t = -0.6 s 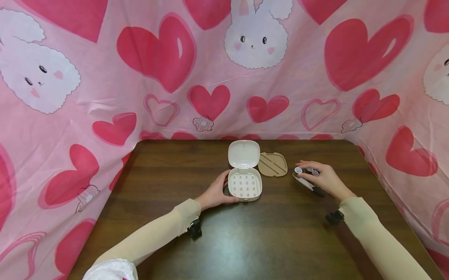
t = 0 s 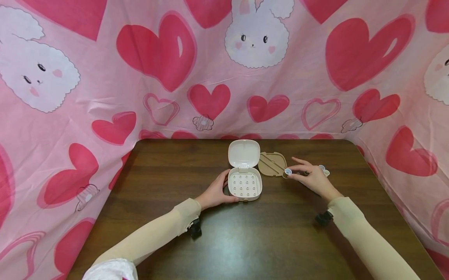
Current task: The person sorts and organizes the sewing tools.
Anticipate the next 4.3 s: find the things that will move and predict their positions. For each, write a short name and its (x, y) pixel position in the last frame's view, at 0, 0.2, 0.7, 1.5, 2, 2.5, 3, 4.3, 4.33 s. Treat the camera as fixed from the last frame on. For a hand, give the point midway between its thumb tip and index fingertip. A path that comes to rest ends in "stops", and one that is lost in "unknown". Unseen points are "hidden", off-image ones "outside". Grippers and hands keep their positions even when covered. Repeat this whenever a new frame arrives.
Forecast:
brown thread spool: (288, 173) (284, 175) (278, 177) (266, 178) (258, 179) (253, 178) (249, 179) (239, 176) (239, 176)
right hand: (289, 173) (286, 175) (281, 178) (268, 178) (259, 179) (255, 177) (250, 181) (240, 178) (239, 178)

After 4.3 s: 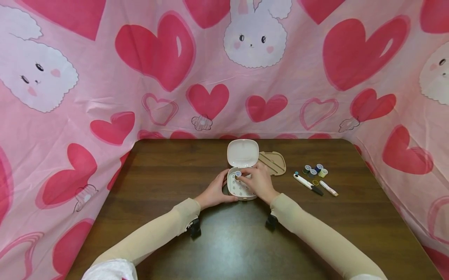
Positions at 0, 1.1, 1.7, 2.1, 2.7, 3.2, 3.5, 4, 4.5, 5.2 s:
right hand: (238, 178) (235, 177) (235, 177) (235, 177) (235, 178) (235, 178) (240, 175) (247, 176) (257, 174) (280, 173)

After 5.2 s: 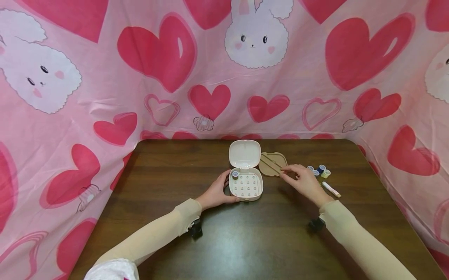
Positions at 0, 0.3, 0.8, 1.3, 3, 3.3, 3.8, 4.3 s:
right hand: (282, 173) (293, 174) (314, 175) (330, 174) (331, 174) (330, 175) (333, 175) (334, 175)

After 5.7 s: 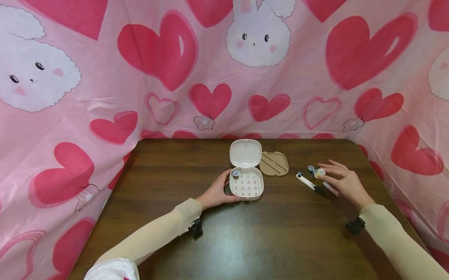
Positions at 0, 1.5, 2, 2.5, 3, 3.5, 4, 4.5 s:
yellow thread spool: (320, 173) (292, 172) (284, 172) (275, 170) (266, 171) (257, 172) (250, 174) (248, 173)
right hand: (321, 173) (294, 172) (286, 172) (277, 172) (267, 173) (257, 174) (250, 177) (249, 176)

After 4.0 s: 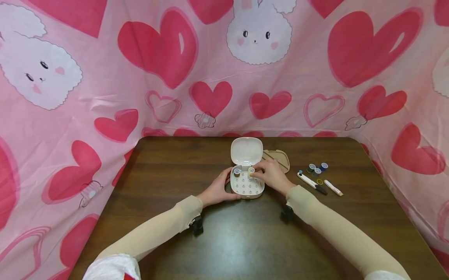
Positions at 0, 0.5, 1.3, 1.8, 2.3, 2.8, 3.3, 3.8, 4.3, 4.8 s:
right hand: (251, 175) (250, 175) (247, 177) (245, 176) (244, 175) (245, 176) (247, 173) (256, 171) (270, 170) (283, 169)

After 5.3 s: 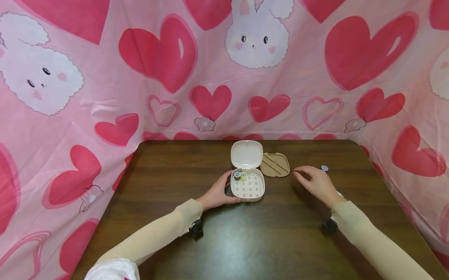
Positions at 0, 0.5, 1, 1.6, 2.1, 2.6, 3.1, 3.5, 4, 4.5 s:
right hand: (296, 173) (312, 169) (328, 165) (335, 165) (330, 169) (326, 170) (325, 170) (326, 170) (325, 170) (330, 171)

